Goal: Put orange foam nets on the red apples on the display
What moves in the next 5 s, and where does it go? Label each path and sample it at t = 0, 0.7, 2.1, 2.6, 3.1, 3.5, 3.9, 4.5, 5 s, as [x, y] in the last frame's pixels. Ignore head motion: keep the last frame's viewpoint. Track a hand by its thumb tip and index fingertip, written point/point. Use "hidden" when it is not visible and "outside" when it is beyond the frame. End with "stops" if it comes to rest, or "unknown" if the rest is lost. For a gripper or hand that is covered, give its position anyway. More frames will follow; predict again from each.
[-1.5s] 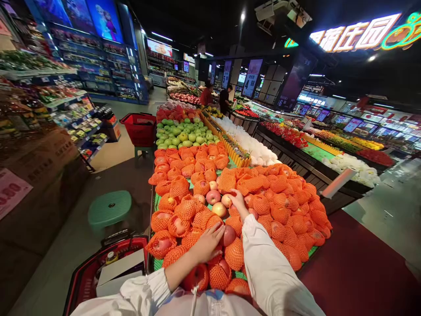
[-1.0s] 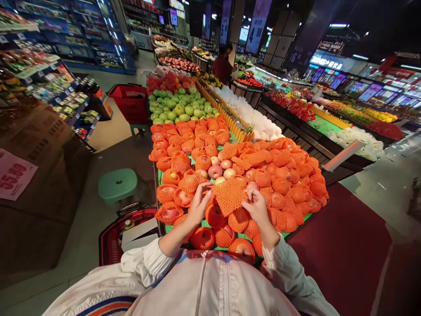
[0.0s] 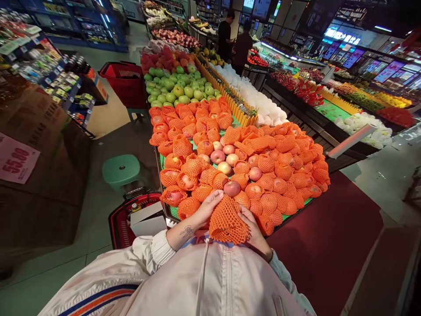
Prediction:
orange foam net: [228, 222] [229, 191] [245, 219] [243, 217] [234, 216] [232, 206] [234, 207] [246, 209] [234, 186]
red apple: [232, 188] [232, 188] [247, 221] [250, 221] [235, 219] [233, 207] [235, 205] [246, 210] [233, 186]
left hand: [225, 195]/[227, 197] [225, 184]/[223, 186] [243, 195]/[235, 202] [239, 200]/[233, 206] [232, 198]/[243, 203] [223, 192]/[232, 194] [223, 191]/[234, 193] [235, 205]/[239, 204] [239, 209]/[239, 205]
right hand: [241, 213]/[236, 207] [230, 180]/[231, 183] unknown

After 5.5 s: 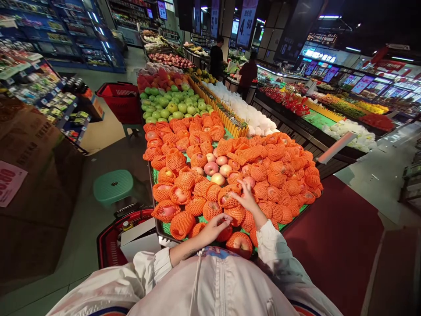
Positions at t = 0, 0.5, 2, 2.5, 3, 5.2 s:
orange foam net: hidden hidden [247, 182] [250, 194] [219, 228] [225, 243]
red apple: [249, 182] [249, 182] [251, 186] [254, 195] [230, 217] [217, 236]
left hand: [232, 221]/[233, 221] [230, 219]/[231, 220] [228, 225]/[229, 224] [226, 220]/[228, 219] [216, 211]/[224, 209] [213, 217]/[219, 217]
right hand: [233, 194]/[237, 181] [232, 161]/[233, 164] [249, 192]/[249, 177] [239, 203]/[246, 188] [225, 230]/[224, 210] [236, 233]/[235, 223]

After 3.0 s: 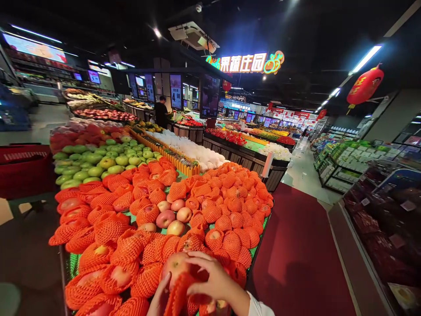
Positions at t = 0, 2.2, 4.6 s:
orange foam net: [180, 292] [192, 310] [219, 289]
red apple: [176, 268] [166, 300] [178, 275]
left hand: [174, 271]/[186, 262] [170, 282]/[180, 277] [192, 280]/[187, 263]
right hand: [184, 290]/[182, 264] [204, 287]/[200, 274] [220, 264]/[217, 257]

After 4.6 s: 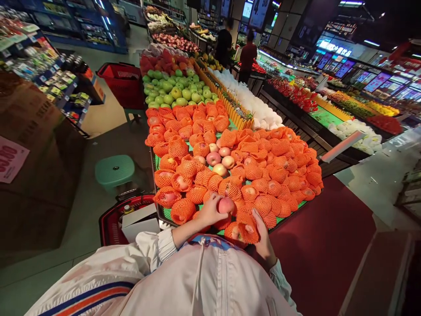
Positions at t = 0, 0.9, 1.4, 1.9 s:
orange foam net: [245, 230] [237, 228] [246, 242] [223, 218]
left hand: [227, 213]/[225, 200] [226, 207]/[224, 199] [232, 223]/[237, 216] [214, 209]/[217, 212]
right hand: [251, 215]/[249, 209] [240, 227]/[238, 215] [239, 224]/[239, 218] [240, 212]/[233, 215]

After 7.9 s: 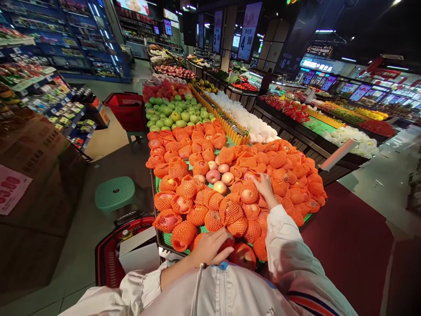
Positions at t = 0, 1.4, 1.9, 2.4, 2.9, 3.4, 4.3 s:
orange foam net: [230, 209] [230, 209] [230, 209] [221, 207] [236, 208] [260, 212] [264, 211]
red apple: [230, 209] [230, 209] [230, 209] [223, 208] [238, 208] [260, 212] [264, 211]
orange foam net: hidden [289, 247] [265, 254] [264, 250] [264, 247] stops
red-yellow apple: [220, 187] [221, 187] [207, 191] [192, 213] [195, 215] [215, 213] [227, 212]
left hand: [231, 248]/[231, 242] [223, 193]/[219, 179] [200, 183]/[209, 188] [182, 204]/[193, 201] [188, 208]/[197, 207] [223, 224]/[212, 205] [228, 222]/[231, 203]
right hand: [251, 177]/[255, 176] [299, 237]/[304, 242] [250, 225]/[252, 214] [225, 217]/[224, 199] [234, 213]/[240, 198] [256, 218]/[267, 204] [267, 214]/[280, 206]

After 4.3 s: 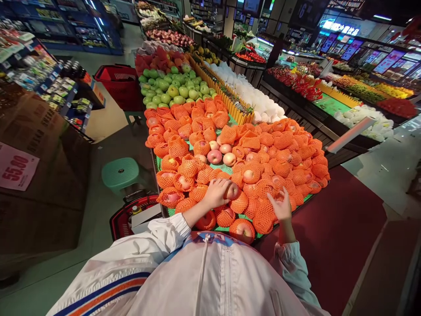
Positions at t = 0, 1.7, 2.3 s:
orange foam net: [263, 219] [233, 216] [227, 192]
left hand: [230, 200]/[233, 183] [231, 215]/[233, 203] [226, 187]/[219, 190]
right hand: [269, 194]/[282, 187] [245, 212]/[242, 205] [237, 186]/[237, 186]

